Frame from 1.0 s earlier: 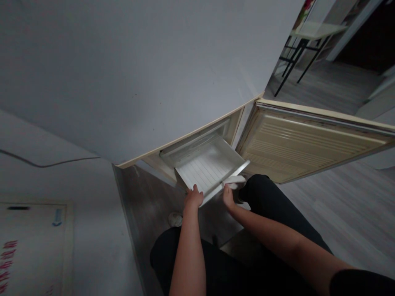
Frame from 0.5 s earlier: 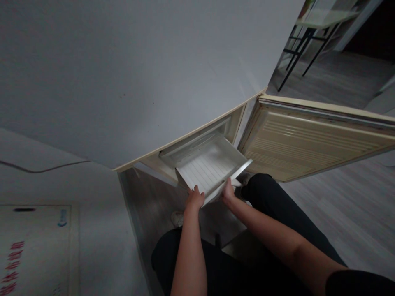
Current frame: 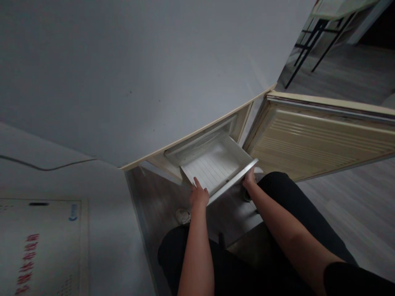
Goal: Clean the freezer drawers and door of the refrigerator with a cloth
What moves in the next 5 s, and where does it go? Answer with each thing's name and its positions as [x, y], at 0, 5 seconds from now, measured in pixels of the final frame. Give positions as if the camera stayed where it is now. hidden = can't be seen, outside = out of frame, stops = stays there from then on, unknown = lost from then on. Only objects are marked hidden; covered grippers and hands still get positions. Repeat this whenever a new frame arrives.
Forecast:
translucent white freezer drawer: [218, 165] [206, 152]

